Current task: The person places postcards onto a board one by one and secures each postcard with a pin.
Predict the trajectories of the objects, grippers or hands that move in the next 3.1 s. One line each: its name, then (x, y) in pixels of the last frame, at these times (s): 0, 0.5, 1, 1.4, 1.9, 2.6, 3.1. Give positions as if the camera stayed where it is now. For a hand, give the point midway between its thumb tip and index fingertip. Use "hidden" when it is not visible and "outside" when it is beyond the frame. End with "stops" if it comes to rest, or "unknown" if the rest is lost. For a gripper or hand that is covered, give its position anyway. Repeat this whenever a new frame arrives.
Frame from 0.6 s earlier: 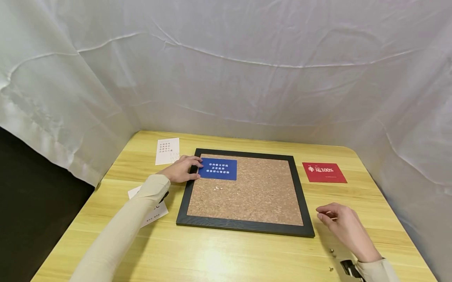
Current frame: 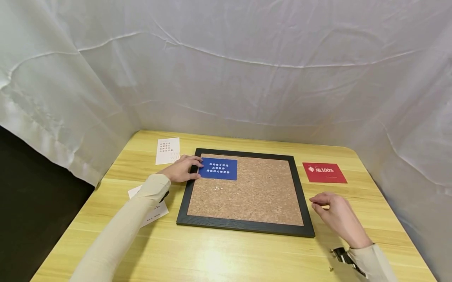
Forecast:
small metal push pin: (311, 202) (304, 191) (297, 182) (291, 175) (282, 165) (267, 157) (256, 155)
right hand: (312, 203) (305, 193) (298, 183) (293, 176) (283, 167) (268, 156) (258, 155)

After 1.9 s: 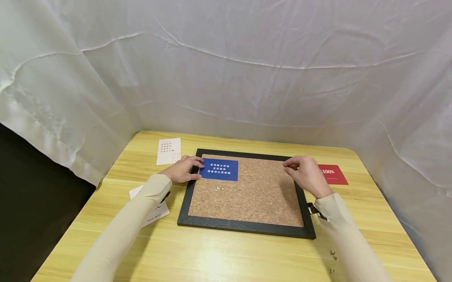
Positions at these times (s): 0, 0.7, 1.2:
small metal push pin: (283, 166) (268, 157) (257, 156)
right hand: (284, 168) (269, 157) (259, 156)

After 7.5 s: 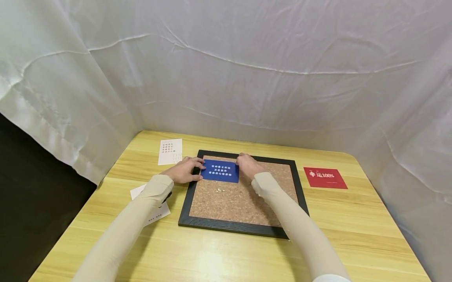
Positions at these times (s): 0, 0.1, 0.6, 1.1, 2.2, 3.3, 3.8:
right hand: (240, 168) (240, 167) (240, 167) (240, 167) (240, 168) (239, 166) (244, 158)

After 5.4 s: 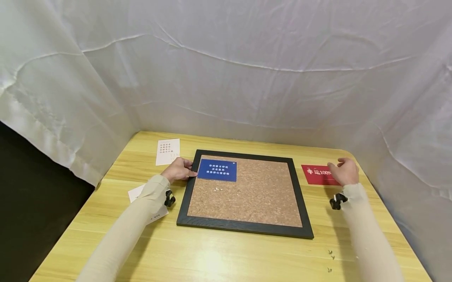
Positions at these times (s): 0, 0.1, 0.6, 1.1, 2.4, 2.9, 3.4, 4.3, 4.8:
red postcard with white lettering: (323, 175) (323, 175) (323, 174) (324, 176) (327, 180) (328, 181) (326, 178) (321, 172) (305, 167)
right hand: (335, 161) (337, 163) (336, 175) (336, 180) (339, 186) (346, 187) unknown

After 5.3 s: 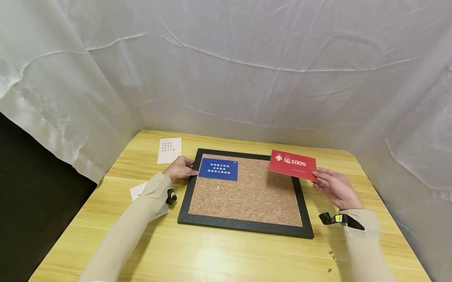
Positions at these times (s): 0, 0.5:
red postcard with white lettering: (293, 165) (279, 166)
right hand: (315, 171) (301, 170)

